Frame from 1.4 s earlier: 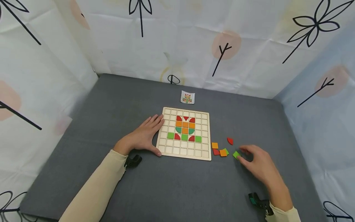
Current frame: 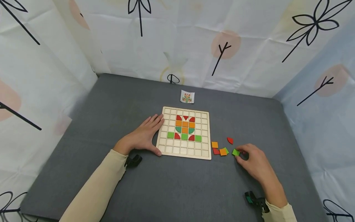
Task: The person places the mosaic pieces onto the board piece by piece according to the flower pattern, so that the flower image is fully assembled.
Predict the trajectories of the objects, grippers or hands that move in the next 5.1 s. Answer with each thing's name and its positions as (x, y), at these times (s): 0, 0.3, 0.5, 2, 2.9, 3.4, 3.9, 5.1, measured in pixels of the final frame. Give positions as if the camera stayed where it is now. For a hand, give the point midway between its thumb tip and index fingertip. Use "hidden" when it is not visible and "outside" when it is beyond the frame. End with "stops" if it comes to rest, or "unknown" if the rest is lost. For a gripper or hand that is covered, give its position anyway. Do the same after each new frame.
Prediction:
green square tile: (236, 152) (235, 149) (233, 145) (208, 139) (197, 140) (192, 140) (187, 141) (184, 143)
right hand: (236, 155) (235, 152) (233, 148) (208, 141) (196, 142) (191, 143) (187, 144) (187, 144)

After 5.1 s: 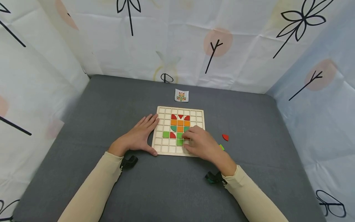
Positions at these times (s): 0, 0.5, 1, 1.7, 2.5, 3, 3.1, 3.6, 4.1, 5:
orange square tile: hidden hidden (219, 149) (219, 149) (219, 149) (219, 149) (219, 149) (219, 148) (217, 146) (208, 141)
right hand: (183, 143) (199, 139) (215, 136) (223, 140) (222, 146) (218, 150) (218, 150) (218, 150) (217, 148) (207, 143)

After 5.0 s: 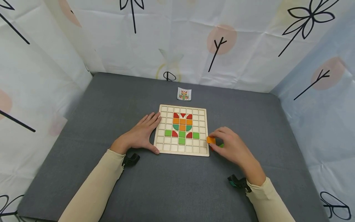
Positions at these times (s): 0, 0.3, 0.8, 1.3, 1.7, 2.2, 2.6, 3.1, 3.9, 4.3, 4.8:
orange square tile: (210, 140) (206, 140) (202, 139) (199, 139) (195, 140) (192, 141) (191, 141) stops
right hand: (209, 143) (206, 142) (202, 142) (198, 142) (195, 143) (191, 143) (190, 143) (188, 143) (193, 142) (200, 140) (212, 136)

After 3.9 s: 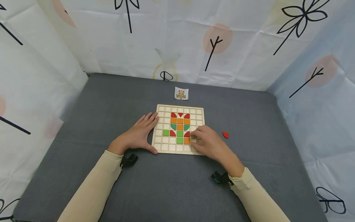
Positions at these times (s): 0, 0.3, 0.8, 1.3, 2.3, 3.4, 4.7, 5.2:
red quarter-circle tile: (226, 135) (226, 135) (226, 135) (226, 135) (225, 134) (220, 133) (196, 141) (194, 141)
right hand: (191, 141) (198, 139) (210, 135) (218, 135) (225, 136) (219, 135) (196, 143) (193, 142)

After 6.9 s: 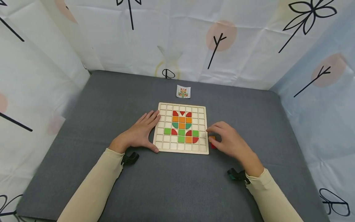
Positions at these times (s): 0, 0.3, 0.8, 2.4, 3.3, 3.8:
orange square tile: (212, 138) (212, 138) (212, 138) (212, 139) (203, 133) (193, 131)
right hand: (208, 136) (217, 134) (220, 137) (213, 139) (204, 135) (194, 133)

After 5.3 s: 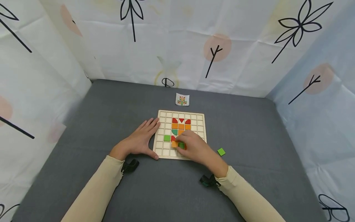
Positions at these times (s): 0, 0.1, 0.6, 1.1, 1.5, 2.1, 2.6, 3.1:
right hand: (175, 146) (175, 146) (174, 147) (175, 147) (185, 143) (208, 140) (214, 144) (213, 150)

